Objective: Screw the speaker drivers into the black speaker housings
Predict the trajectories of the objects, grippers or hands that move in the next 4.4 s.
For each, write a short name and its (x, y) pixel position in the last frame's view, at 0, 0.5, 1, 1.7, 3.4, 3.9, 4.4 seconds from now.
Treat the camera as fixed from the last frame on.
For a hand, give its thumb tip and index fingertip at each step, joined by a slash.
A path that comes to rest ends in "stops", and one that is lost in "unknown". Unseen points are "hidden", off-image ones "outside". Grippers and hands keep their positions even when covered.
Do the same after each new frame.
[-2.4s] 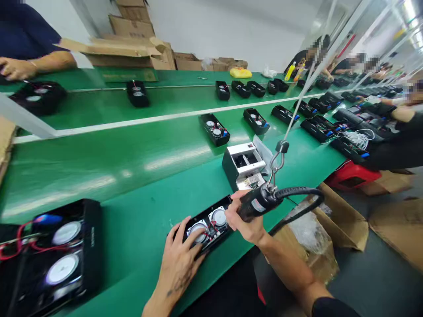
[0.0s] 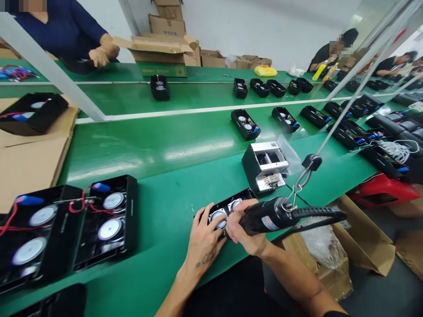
black electric screwdriver: (259, 218) (252, 226) (245, 232) (292, 199) (281, 221) (279, 241) (274, 232)
black speaker housing with two drivers: (226, 214) (226, 213) (226, 212) (225, 222) (222, 220) stops
left hand: (223, 230)/(226, 229) (222, 229)/(229, 222) (222, 229)/(229, 223) (226, 234)/(225, 230) (233, 228)/(234, 233) (234, 230)/(234, 235) (233, 230)/(234, 231)
right hand: (228, 225)/(234, 212) (218, 232)/(227, 221) (211, 241)/(221, 229) (269, 199)/(275, 193) (246, 220)/(254, 211) (239, 233)/(250, 230) (243, 230)/(252, 221)

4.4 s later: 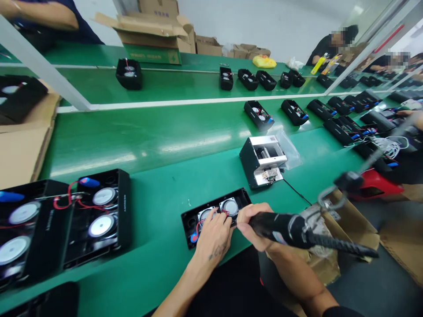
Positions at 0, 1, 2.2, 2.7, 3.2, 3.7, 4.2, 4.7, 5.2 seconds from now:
black electric screwdriver: (274, 227) (284, 170) stops
black speaker housing with two drivers: (217, 217) (214, 118) stops
black speaker housing with two drivers: (99, 217) (99, 217) (205, 228) (221, 219) (219, 220) (218, 222) (218, 219) (220, 216) (222, 209)
left hand: (231, 225)/(232, 225) (214, 136)/(210, 130) (206, 240)/(210, 234) (199, 242)/(192, 237) (192, 226)/(193, 225) (196, 236)/(206, 228) (204, 240)/(213, 231) (211, 234)/(218, 227) (213, 222)/(201, 223)
right hand: (242, 226)/(251, 216) (259, 202)/(263, 195) (231, 232)/(224, 198) (220, 248)/(221, 243) (218, 244)/(215, 236) (221, 225)/(210, 228) (225, 236)/(220, 238) (226, 231)/(221, 235) (220, 218)/(211, 216)

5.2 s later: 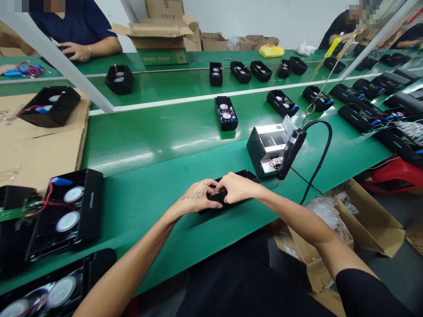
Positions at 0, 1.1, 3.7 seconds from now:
left hand: (221, 205)/(210, 205) (221, 208)/(213, 206) (229, 210)/(229, 209)

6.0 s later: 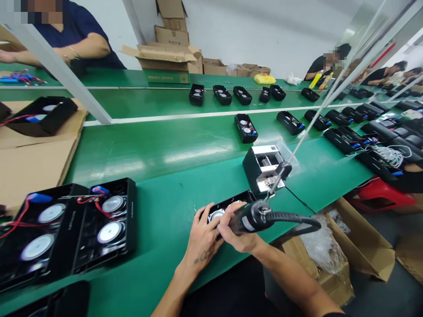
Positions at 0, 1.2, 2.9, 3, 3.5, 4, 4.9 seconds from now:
black electric screwdriver: (246, 219) (295, 160) (286, 210) (312, 196) (285, 176) stops
black speaker housing with two drivers: (226, 214) (241, 214) (226, 218) (228, 221) (225, 180) (218, 131) (218, 131)
black speaker housing with two drivers: (106, 224) (106, 224) (106, 224) (106, 224) (106, 224) (106, 224) (200, 232)
left hand: (222, 229)/(229, 221) (219, 234)/(221, 230) (212, 231)/(225, 225) (190, 234)/(209, 226) (203, 202)/(204, 204) (201, 160)/(200, 155) (222, 243)/(229, 235)
right hand: (218, 230)/(226, 217) (275, 163)/(281, 159) (269, 205)/(274, 192) (282, 193)/(288, 183) (274, 203)/(283, 196) (269, 212)/(272, 208) (224, 236)/(228, 202)

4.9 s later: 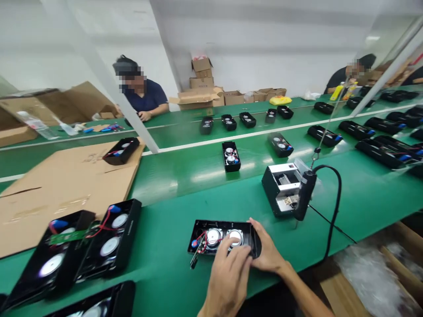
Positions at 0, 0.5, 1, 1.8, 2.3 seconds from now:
black speaker housing with two drivers: (223, 240) (245, 227) (245, 225) (241, 230) (243, 226)
left hand: (243, 257)/(250, 250) (221, 256)/(233, 255) (231, 252)/(228, 243) (232, 259)/(236, 249) (236, 247)/(234, 244)
right hand: (246, 255)/(249, 219) (252, 261)/(251, 249) (251, 240)/(243, 241) (250, 250)/(241, 256) (243, 243)/(234, 235)

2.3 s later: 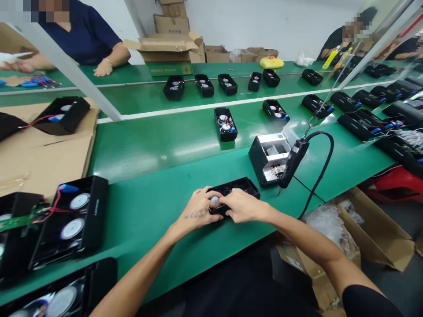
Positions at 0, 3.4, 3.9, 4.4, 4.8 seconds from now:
black electric screwdriver: (293, 163) (248, 208) (258, 205) (306, 152) (306, 175)
left hand: (221, 218)/(218, 214) (226, 214)/(233, 206) (223, 215)/(227, 212) (231, 221)/(229, 214) (234, 217)/(233, 214)
right hand: (228, 213)/(219, 207) (218, 215)/(225, 202) (229, 207)/(235, 198) (284, 153)/(293, 148) (280, 179)/(286, 166)

